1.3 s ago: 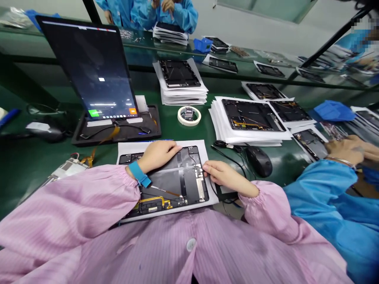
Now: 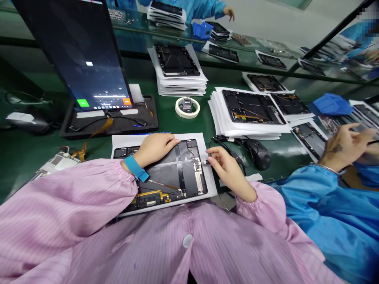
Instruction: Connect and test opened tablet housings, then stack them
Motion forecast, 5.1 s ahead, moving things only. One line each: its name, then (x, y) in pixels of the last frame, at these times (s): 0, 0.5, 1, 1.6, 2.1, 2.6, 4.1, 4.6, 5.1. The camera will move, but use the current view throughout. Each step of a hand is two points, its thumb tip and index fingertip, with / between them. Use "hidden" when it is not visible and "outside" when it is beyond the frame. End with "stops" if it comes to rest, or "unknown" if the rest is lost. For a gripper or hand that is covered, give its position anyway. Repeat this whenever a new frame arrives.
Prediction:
black computer mouse: (258, 154) (258, 154) (258, 154) (260, 152) (262, 150) (264, 148) (264, 152) stops
black test cable: (212, 160) (206, 160) (208, 151) stops
blue pen: hidden hidden (162, 133) hidden hidden hidden hidden hidden (191, 126)
left hand: (179, 140)/(172, 147) (180, 140)/(173, 146) (181, 140)/(175, 148) (181, 140)/(175, 148) (182, 138)/(176, 144) (182, 139)/(175, 145) (48, 76)/(39, 62) (83, 104)/(82, 97) (79, 95)/(67, 90)
right hand: (209, 158)/(207, 153) (205, 158)/(202, 151) (205, 167)/(200, 154) (262, 152)/(264, 143) unknown

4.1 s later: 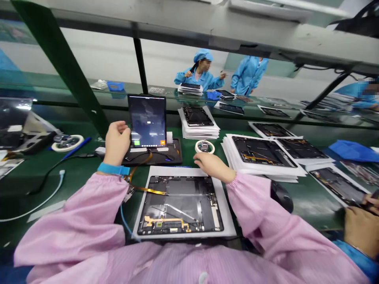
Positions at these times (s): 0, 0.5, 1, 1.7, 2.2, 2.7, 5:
blue pen: hidden hidden (209, 164) (232, 188) (232, 183) (185, 155) (185, 155)
orange flex cable: (149, 191) (149, 191) (149, 191) (133, 174) (132, 174) (133, 170) (134, 171)
left hand: (130, 131)/(128, 124) (135, 144)/(135, 140) (137, 139)/(131, 136) (167, 198)/(162, 195) (163, 194)/(162, 197) (165, 188)/(162, 191) (166, 157)/(166, 161)
right hand: (197, 162)/(195, 161) (185, 165)/(185, 164) (206, 162)/(208, 160) (212, 185)/(214, 188) (212, 175)/(211, 176) (201, 144)/(201, 140) unknown

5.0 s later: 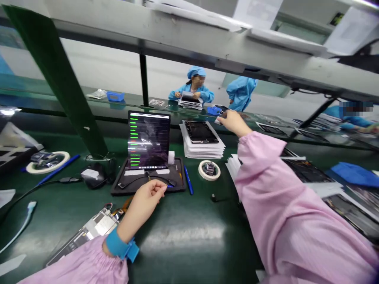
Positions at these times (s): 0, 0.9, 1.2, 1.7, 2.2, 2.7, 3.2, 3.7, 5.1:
opened tablet housing on white sheet: hidden (296, 183) (289, 178) (309, 189) (265, 248) (193, 244) (187, 251) stops
orange flex cable: (126, 205) hidden hidden hidden (141, 227) (130, 218) (121, 211) stops
left hand: (167, 186)/(166, 188) (259, 172)/(261, 181) (260, 172)/(262, 170) (278, 184)/(280, 180) (206, 231)/(207, 229) (156, 206)/(157, 206) (164, 233)/(167, 235) (164, 236)/(168, 239) (167, 238)/(169, 240)

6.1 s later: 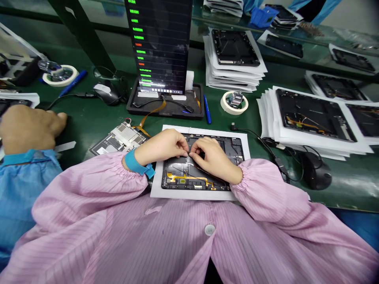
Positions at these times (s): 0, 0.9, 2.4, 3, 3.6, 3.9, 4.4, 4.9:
black test cable: (248, 132) (248, 132) (248, 132) (253, 134) (243, 156) (243, 156) (250, 150) (250, 142)
orange flex cable: (143, 122) (143, 122) (149, 128) stops
left hand: (187, 155)/(187, 154) (185, 152)/(187, 155) (225, 140)/(223, 140) (225, 138)/(217, 139) (229, 139)/(221, 140) stops
right hand: (191, 154)/(193, 155) (191, 154)/(192, 155) (257, 164)/(259, 164) (263, 148)/(263, 148) (258, 169)/(255, 164) (259, 174)/(251, 173) (261, 174)/(251, 171) (252, 167)/(247, 166)

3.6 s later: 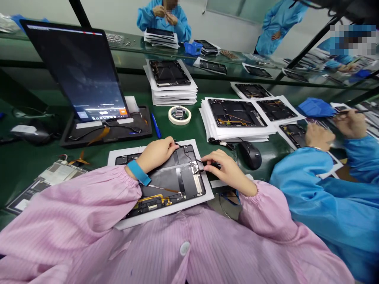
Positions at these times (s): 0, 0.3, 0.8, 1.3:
black test cable: (194, 158) (194, 158) (195, 151) (195, 144)
right hand: (204, 165)/(202, 162) (205, 170)/(201, 171) (206, 170)/(200, 169) (200, 166)/(198, 165)

